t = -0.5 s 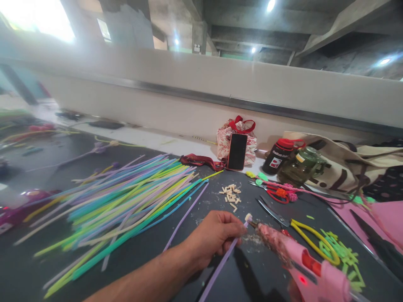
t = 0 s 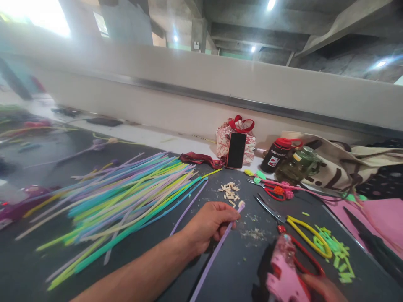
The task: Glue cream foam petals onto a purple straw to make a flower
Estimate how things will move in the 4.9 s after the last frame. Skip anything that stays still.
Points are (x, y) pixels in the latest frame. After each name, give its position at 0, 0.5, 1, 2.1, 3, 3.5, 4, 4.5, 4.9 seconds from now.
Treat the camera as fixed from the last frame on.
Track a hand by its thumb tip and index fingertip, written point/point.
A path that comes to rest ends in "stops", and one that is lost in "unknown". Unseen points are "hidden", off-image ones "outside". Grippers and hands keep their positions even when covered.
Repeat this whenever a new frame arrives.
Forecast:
purple stem with cream flower bud: (217, 249) (204, 239) (202, 243) (210, 246) (213, 247) (220, 235) (207, 265) (206, 268) (203, 272)
pink hot glue gun: (282, 267) (265, 271) stops
left hand: (240, 217)/(237, 221) (226, 197)/(224, 200) (225, 197)/(223, 202) (241, 213)/(234, 216) (244, 214)/(235, 219) (235, 221)/(234, 228) (238, 230)/(240, 237) (237, 229)/(240, 239) (236, 231)/(239, 242)

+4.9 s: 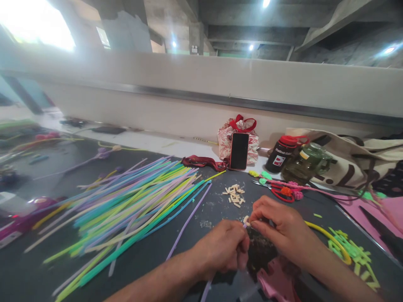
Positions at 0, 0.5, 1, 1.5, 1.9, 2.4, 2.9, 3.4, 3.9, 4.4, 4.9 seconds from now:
purple stem with cream flower bud: (209, 284) (207, 284) (204, 281) (199, 283) (195, 283) (194, 286) (195, 284) (194, 286) (206, 273) (212, 269) (212, 269)
small cream petal: (248, 224) (248, 225) (248, 224) (249, 227) (249, 225) (248, 224) (247, 224) (247, 223) (249, 219) (250, 219) (254, 230)
left hand: (243, 238)/(246, 250) (242, 242)/(247, 257) (244, 227)/(246, 251) (243, 230)/(244, 239) (247, 235)/(245, 228) (245, 232)/(244, 231) (247, 228)/(242, 231) (244, 230)/(243, 232) (249, 224)/(242, 227) (252, 220)/(241, 225) (252, 235)/(243, 234)
right hand: (255, 222)/(255, 231) (255, 223)/(257, 232) (255, 224)/(257, 235) (255, 226)/(258, 235) (255, 224)/(257, 233) (254, 224)/(258, 233) (253, 223)/(257, 234) (253, 223)/(257, 233) (262, 217)/(260, 225) (256, 226)/(248, 225) (261, 241)/(244, 222)

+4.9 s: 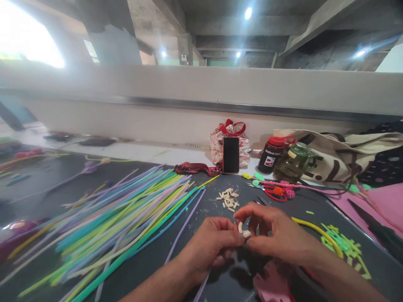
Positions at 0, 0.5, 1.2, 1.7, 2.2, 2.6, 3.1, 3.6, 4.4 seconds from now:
purple stem with cream flower bud: (205, 281) (202, 283) (204, 282) (213, 277) (210, 276) (209, 276) (209, 274) stops
small cream petal: (246, 234) (245, 231) hidden hidden (240, 226) (241, 226) (241, 225) (239, 219) (237, 217)
left hand: (244, 240)/(236, 240) (243, 239)/(235, 237) (240, 236)/(235, 235) (239, 233)/(234, 235) (237, 230)/(235, 231) (238, 229)/(235, 236) (239, 229)/(232, 234) (239, 221)/(232, 228) (236, 221)/(230, 227)
right hand: (254, 245)/(236, 227) (252, 237)/(243, 237) (248, 232)/(242, 238) (248, 229)/(240, 234) (246, 230)/(238, 233) (245, 229)/(239, 233) (246, 233)/(237, 231) (250, 209)/(245, 217) (245, 228)/(241, 227)

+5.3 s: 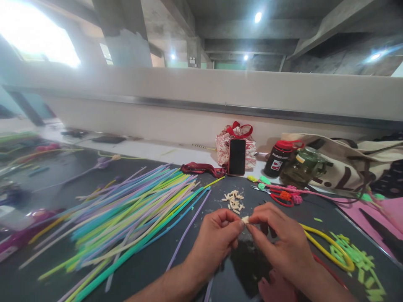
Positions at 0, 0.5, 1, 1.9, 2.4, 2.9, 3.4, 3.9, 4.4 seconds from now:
purple stem with cream flower bud: (211, 283) (215, 277) (215, 274) (214, 270) (215, 270) (215, 269) (212, 273) (209, 277) (208, 277)
left hand: (246, 221)/(240, 227) (242, 220)/(238, 229) (243, 223)/(237, 230) (240, 226)/(242, 231) (242, 227)/(237, 231) (243, 224)/(236, 232) (243, 224)/(238, 230) (242, 230)/(238, 233) (240, 232)/(239, 234)

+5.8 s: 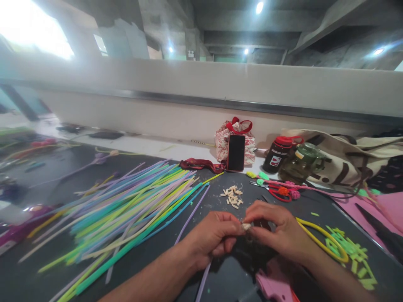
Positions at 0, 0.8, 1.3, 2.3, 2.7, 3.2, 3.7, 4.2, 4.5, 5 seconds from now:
purple stem with cream flower bud: (208, 267) (212, 263) (213, 264) (211, 265) (212, 269) (210, 270) (195, 273) (195, 275) (196, 276) (197, 270)
small cream petal: (246, 226) (243, 218) (244, 219) (245, 220) (248, 226) (251, 226) (251, 222) (252, 226) (250, 228) (245, 214)
right hand: (250, 228)/(245, 228) (259, 209)/(256, 212) (253, 209)/(261, 226) (260, 196)/(268, 215) (250, 238)/(241, 228) (253, 230)/(249, 232) (257, 237)/(241, 218) (254, 232)/(249, 234) (250, 234)/(243, 231) (260, 199)/(263, 209)

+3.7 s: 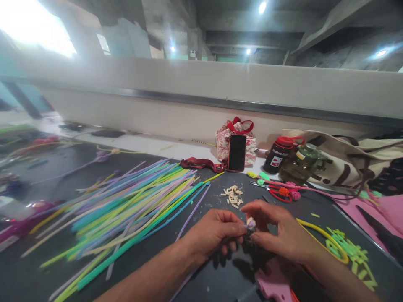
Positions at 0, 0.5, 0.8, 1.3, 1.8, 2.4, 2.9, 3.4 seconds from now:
purple stem with cream flower bud: (195, 271) (195, 273) (196, 274) (196, 268) (205, 254) (197, 269) (239, 218) (241, 222)
small cream petal: (251, 222) (252, 226) (250, 228) (245, 214) (240, 205) (242, 207) (245, 212) (246, 217)
left hand: (248, 230)/(243, 234) (247, 235)/(242, 241) (247, 233)/(240, 241) (244, 222)/(238, 226) (239, 215)/(235, 220) (241, 216)/(237, 220) (242, 223)/(238, 224) (237, 224)/(239, 226)
right hand: (257, 237)/(242, 218) (254, 232)/(249, 234) (250, 234)/(243, 230) (261, 199)/(264, 209) (258, 209)/(261, 206) (260, 205)/(256, 208) (255, 207)/(254, 216) (250, 218)/(243, 211)

